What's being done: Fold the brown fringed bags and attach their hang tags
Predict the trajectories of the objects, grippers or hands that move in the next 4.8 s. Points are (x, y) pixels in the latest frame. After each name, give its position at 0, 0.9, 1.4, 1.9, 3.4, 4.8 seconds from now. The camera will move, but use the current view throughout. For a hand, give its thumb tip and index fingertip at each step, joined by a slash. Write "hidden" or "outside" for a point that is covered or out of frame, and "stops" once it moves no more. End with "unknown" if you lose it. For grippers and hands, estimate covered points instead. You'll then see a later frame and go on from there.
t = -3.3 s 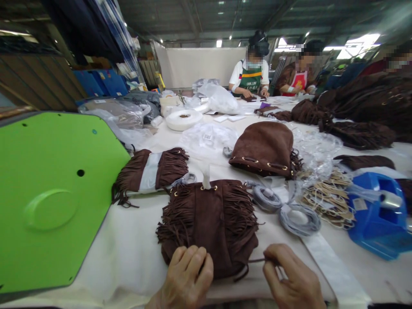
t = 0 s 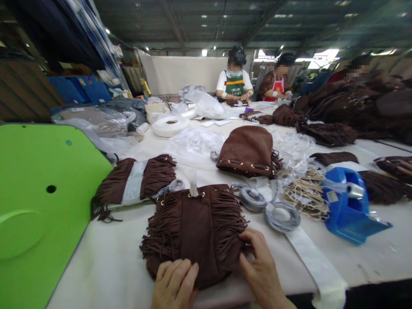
brown fringed bag: (195, 233) (197, 236) (186, 238) (192, 235) (190, 241) (185, 233)
left hand: (189, 278)/(197, 268) (180, 287)/(192, 265) (204, 277)/(207, 254) (170, 281)/(174, 254) (148, 259)/(155, 254) (178, 234)/(166, 214)
right hand: (247, 251)/(242, 240) (227, 279)/(211, 272) unknown

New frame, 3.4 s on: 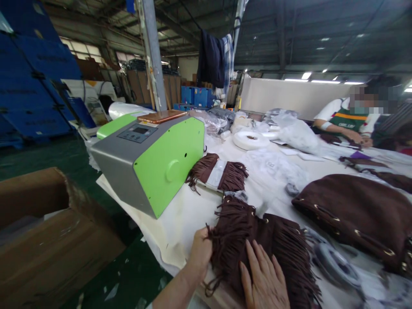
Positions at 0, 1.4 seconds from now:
brown fringed bag: (259, 253) (255, 242)
left hand: (229, 238)/(228, 238) (249, 238)/(240, 214)

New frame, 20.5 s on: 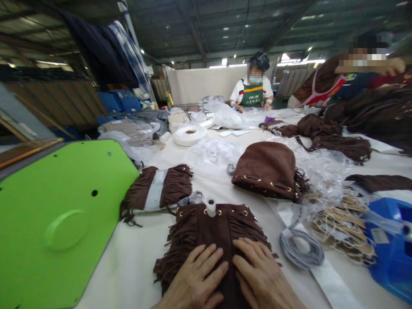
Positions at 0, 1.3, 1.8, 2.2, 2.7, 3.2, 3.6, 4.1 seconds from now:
left hand: (217, 289)/(228, 266) (149, 232)/(161, 220) (180, 232)/(186, 228) (161, 233)/(163, 228) (165, 231)/(166, 227) (184, 236)/(190, 236) (150, 240)/(160, 238) (237, 291)/(231, 248)

